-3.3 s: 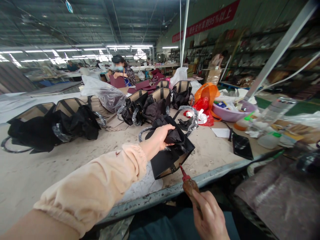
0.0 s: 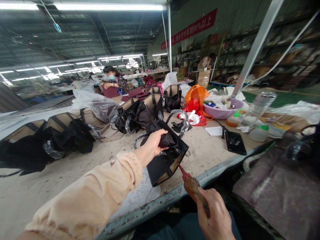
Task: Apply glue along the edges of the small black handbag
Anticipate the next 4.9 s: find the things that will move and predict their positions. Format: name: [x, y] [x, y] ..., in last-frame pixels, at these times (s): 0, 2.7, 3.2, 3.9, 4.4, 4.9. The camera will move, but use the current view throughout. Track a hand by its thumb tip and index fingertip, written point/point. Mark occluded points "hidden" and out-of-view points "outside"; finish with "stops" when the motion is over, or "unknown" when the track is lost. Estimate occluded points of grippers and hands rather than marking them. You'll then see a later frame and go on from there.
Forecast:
small black handbag: [165, 155] [164, 154] [153, 151] [128, 162] [131, 160] [132, 160]
amber glue bottle with red nozzle: [194, 189] hidden [219, 171] [209, 148] [218, 152] [214, 152]
left hand: [167, 132]/[166, 134] [164, 131]/[163, 133] [150, 128]/[149, 130] [122, 152]/[121, 152] [125, 152]/[122, 150] [127, 153]/[123, 150]
right hand: [200, 198]/[198, 191] [263, 198]/[233, 183] unknown

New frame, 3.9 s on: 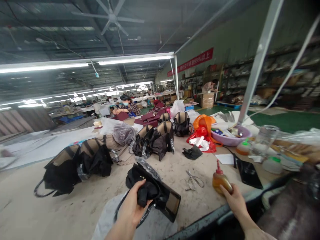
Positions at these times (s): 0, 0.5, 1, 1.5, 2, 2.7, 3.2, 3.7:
small black handbag: [153, 191] [155, 189] [155, 189] [156, 189] [155, 190] [154, 189] [151, 184] [150, 184]
amber glue bottle with red nozzle: [222, 183] [231, 187] [227, 186] [217, 183] [216, 180] stops
left hand: [148, 181]/[147, 181] [149, 181]/[147, 179] [150, 182]/[148, 179] [150, 178]/[150, 178] [150, 179]/[150, 179] [151, 177]/[152, 179] [155, 177]/[155, 181] [157, 192]/[154, 192]
right hand: [221, 185]/[226, 187] [223, 190]/[229, 189] [222, 186]/[225, 189] [216, 188]/[222, 178] [219, 189]/[230, 180] [171, 214]/[162, 196] [160, 194]/[156, 177] [161, 194]/[153, 179]

